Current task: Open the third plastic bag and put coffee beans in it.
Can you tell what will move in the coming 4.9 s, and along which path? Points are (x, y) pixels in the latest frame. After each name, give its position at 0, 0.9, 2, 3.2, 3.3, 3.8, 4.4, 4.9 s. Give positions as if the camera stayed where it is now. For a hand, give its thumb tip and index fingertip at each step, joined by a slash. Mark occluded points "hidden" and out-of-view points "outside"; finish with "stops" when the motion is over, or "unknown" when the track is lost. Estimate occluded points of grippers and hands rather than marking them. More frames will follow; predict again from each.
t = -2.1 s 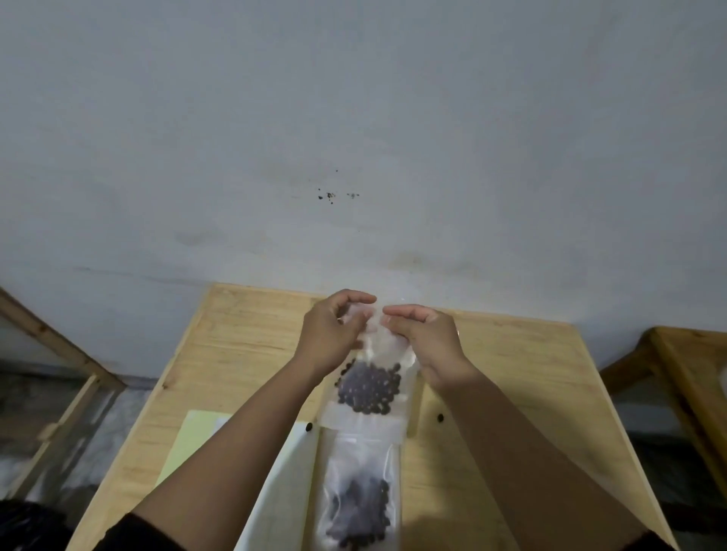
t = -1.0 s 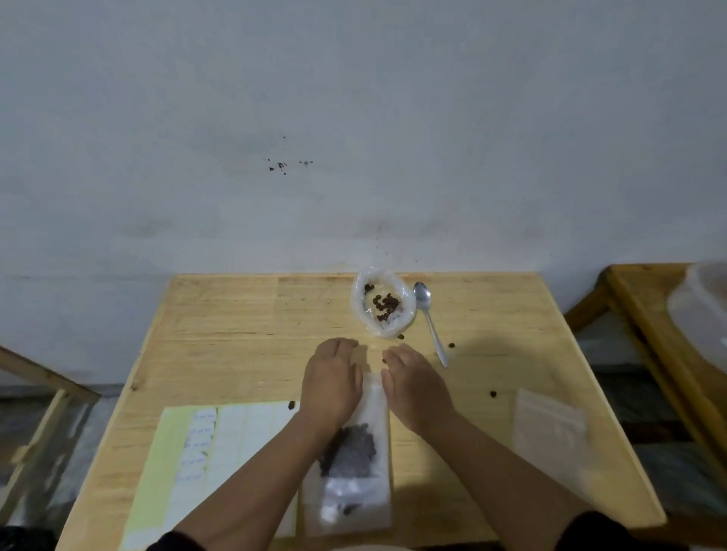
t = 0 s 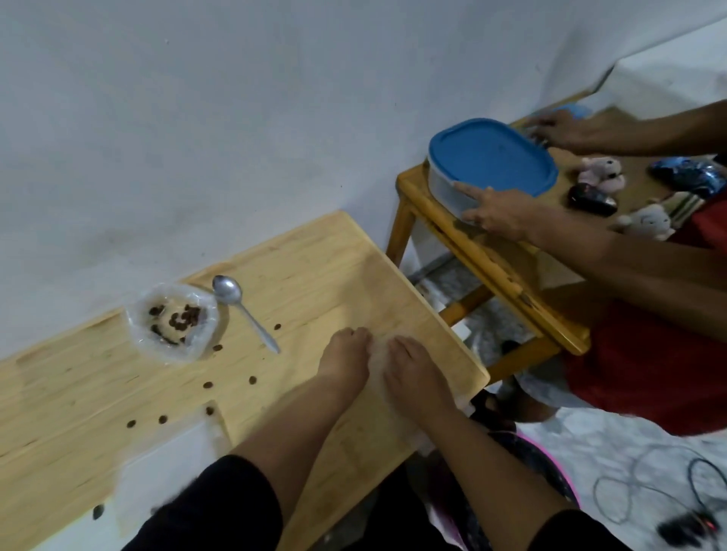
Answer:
clear zip bag: (386, 392) (177, 317) outside outside outside outside outside (25, 385)
metal spoon: (243, 310) (243, 310) (243, 310) (243, 310) (243, 310) (243, 310) (222, 307) (231, 308)
left hand: (361, 346)/(366, 337) (185, 292)/(197, 276) outside/(7, 311) (75, 397)/outside (105, 404)/outside (103, 397)/(24, 329) (77, 389)/outside (118, 380)/(30, 335)
right hand: (388, 362)/(392, 331) (212, 272)/(208, 262) (8, 350)/outside (47, 356)/(43, 334) (44, 360)/(40, 338) (75, 359)/(15, 362) (253, 334)/(252, 338) (256, 331)/(254, 331)

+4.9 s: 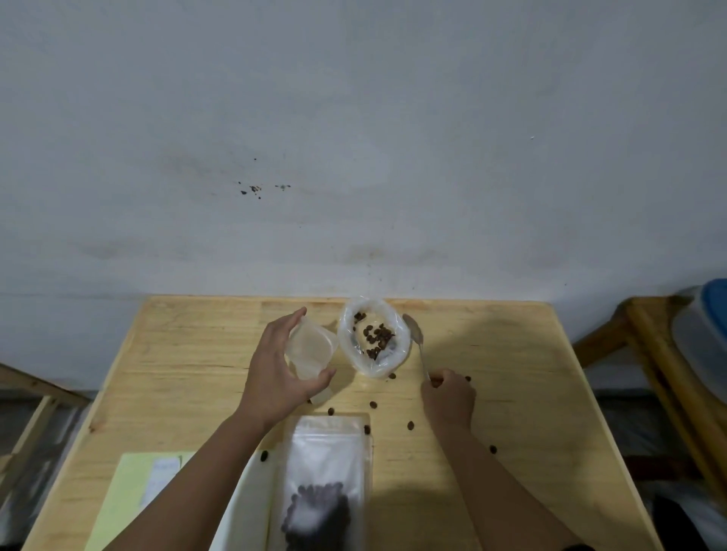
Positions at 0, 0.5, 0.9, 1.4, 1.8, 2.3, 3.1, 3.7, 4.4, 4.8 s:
clear zip bag: (309, 350) (330, 362) (343, 351) (337, 349) (331, 346) (333, 348) (343, 350) (342, 346) stops
metal spoon: (420, 349) (405, 326) (395, 334) (392, 334) (384, 328) (386, 318) (386, 338) (402, 324) (378, 324) (386, 312)
left hand: (338, 370)/(307, 305) (357, 385)/(331, 322) (367, 371)/(351, 321) (357, 363)/(348, 321) (353, 362)/(339, 317) (360, 365)/(339, 314) (366, 366)/(347, 313) (366, 363)/(339, 311) stops
right hand: (431, 382)/(427, 379) (429, 355)/(425, 357) (420, 359)/(415, 359) (418, 355)/(411, 359) (406, 337)/(399, 338) (409, 339)/(406, 330) (413, 354)/(400, 350) (435, 337)/(423, 333) (416, 322)/(403, 324) (421, 322)/(408, 313)

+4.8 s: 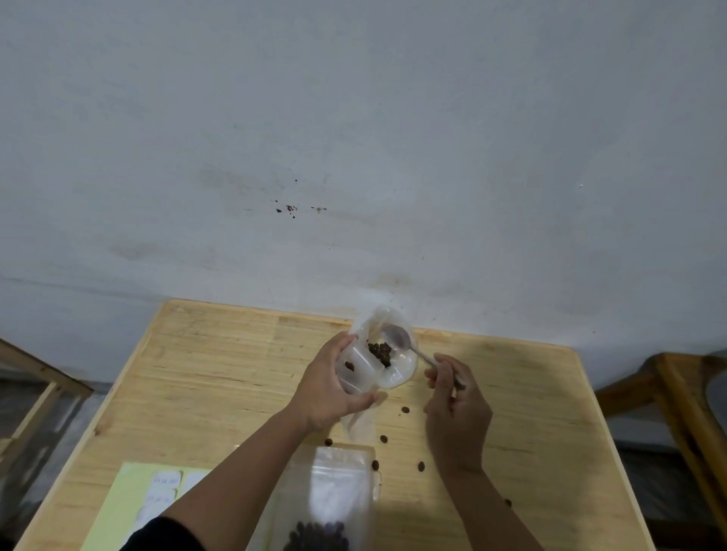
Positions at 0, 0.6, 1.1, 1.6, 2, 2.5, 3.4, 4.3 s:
left hand: (384, 394)/(355, 333) (386, 401)/(364, 338) (393, 399)/(372, 336) (384, 395)/(364, 335) stops
right hand: (448, 363)/(433, 350) (415, 380)/(411, 368) (439, 379)/(425, 370) (442, 378)/(432, 368) (449, 375)/(437, 366) (458, 365)/(441, 359) (423, 373)/(416, 361) (421, 370)/(414, 361)

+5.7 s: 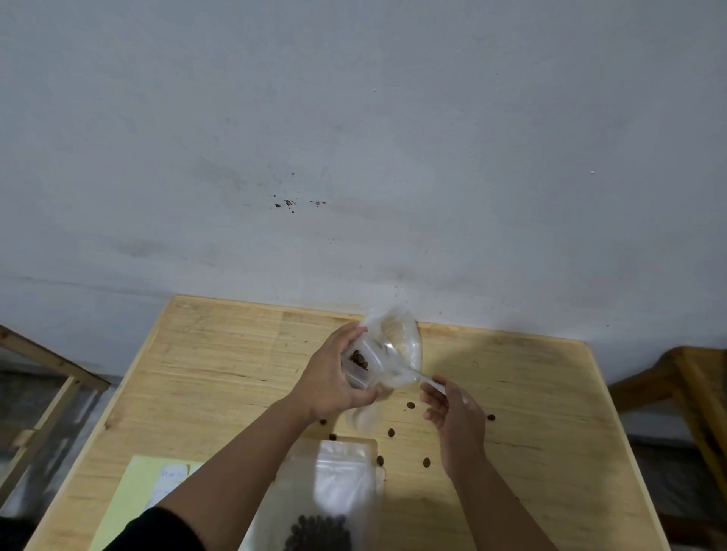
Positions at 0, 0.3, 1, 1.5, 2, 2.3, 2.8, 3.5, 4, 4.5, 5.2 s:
metal spoon: (413, 373) (424, 371) (407, 360) (416, 350) (411, 349) (419, 351) (416, 361) (438, 351) (409, 340) (422, 341) (435, 356)
left hand: (391, 392)/(367, 327) (381, 392)/(356, 331) (379, 390)/(355, 327) (376, 391)/(353, 329) (374, 393)/(352, 332) (373, 392)/(353, 331) (376, 393)/(356, 331) stops
right hand: (442, 387)/(429, 380) (454, 384)/(440, 376) (453, 361)/(434, 358) (445, 364)/(433, 353) (444, 355)/(429, 355) (457, 362)/(443, 360) (450, 367)/(434, 367) (474, 360)/(457, 357) (460, 337)/(440, 339) (453, 327)/(438, 337) (467, 341)/(448, 356)

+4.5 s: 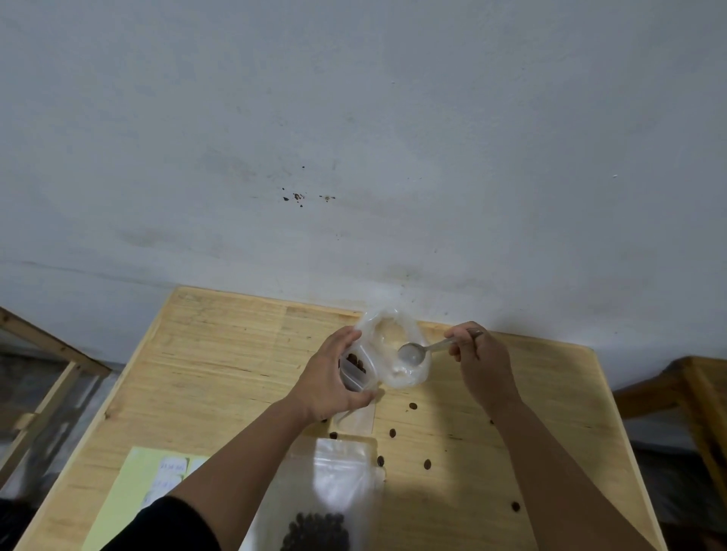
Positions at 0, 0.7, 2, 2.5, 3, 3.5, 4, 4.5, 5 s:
clear zip bag: (358, 369) (357, 369) (355, 366) (351, 359) (365, 344) (366, 385) (384, 397) (388, 419) (369, 415)
metal spoon: (434, 347) (445, 362) (473, 381) (451, 478) stops
left hand: (381, 393)/(358, 329) (383, 393)/(363, 328) (382, 393)/(360, 328) (381, 388)/(351, 320) (391, 376)/(372, 290) (353, 330)/(374, 320) (357, 330)/(346, 288) (369, 344)/(383, 345) (370, 360)/(370, 359)
right hand: (459, 330)/(444, 339) (472, 344)/(453, 358) (489, 399)/(481, 389) (462, 404)/(461, 402) (387, 332)/(385, 326) (404, 335)/(406, 331) (414, 344)/(411, 340) (419, 349)/(420, 347) (384, 366)/(383, 362)

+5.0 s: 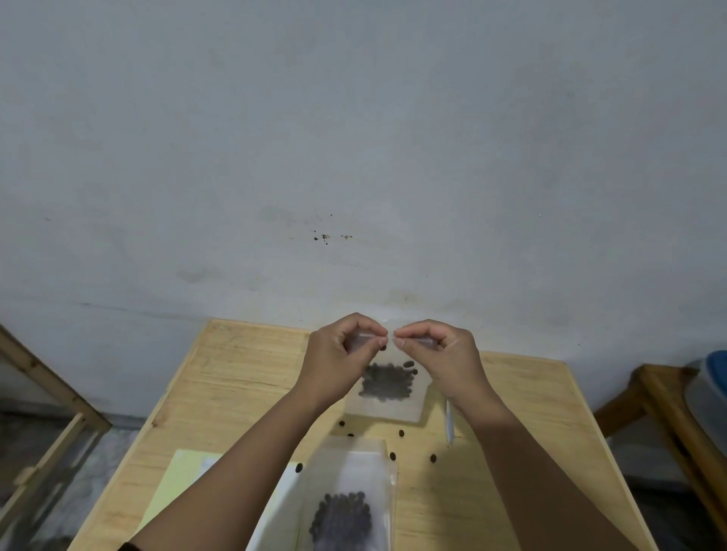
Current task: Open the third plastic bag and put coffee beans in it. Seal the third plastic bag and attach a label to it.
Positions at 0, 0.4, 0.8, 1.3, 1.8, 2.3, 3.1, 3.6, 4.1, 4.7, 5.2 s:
clear zip bag: (387, 376) (379, 393) (356, 426) (241, 404) (201, 389) (134, 423) (70, 484) (84, 466) (112, 424) (129, 406) (115, 411)
small white label: hidden hidden hidden hidden (147, 510) (140, 522) (130, 540) (48, 460) (21, 379) (44, 358) (17, 364)
left hand: (385, 339)/(385, 336) (372, 338)/(373, 334) (354, 361)/(360, 347) (245, 355)/(246, 341) (202, 356)/(204, 337) (140, 392)/(141, 375) (84, 439)/(90, 421) (93, 423)/(103, 405) (118, 372)/(127, 361) (135, 354)/(135, 343) (135, 357)/(135, 348)
right hand: (396, 340)/(395, 335) (388, 344)/(383, 339) (374, 361)/(372, 356) (265, 354)/(259, 348) (224, 342)/(221, 336) (214, 438)/(209, 431) (199, 525)/(204, 523) (161, 444)/(159, 446) (140, 369)/(144, 372) (153, 365)/(161, 357) (134, 369)/(127, 362)

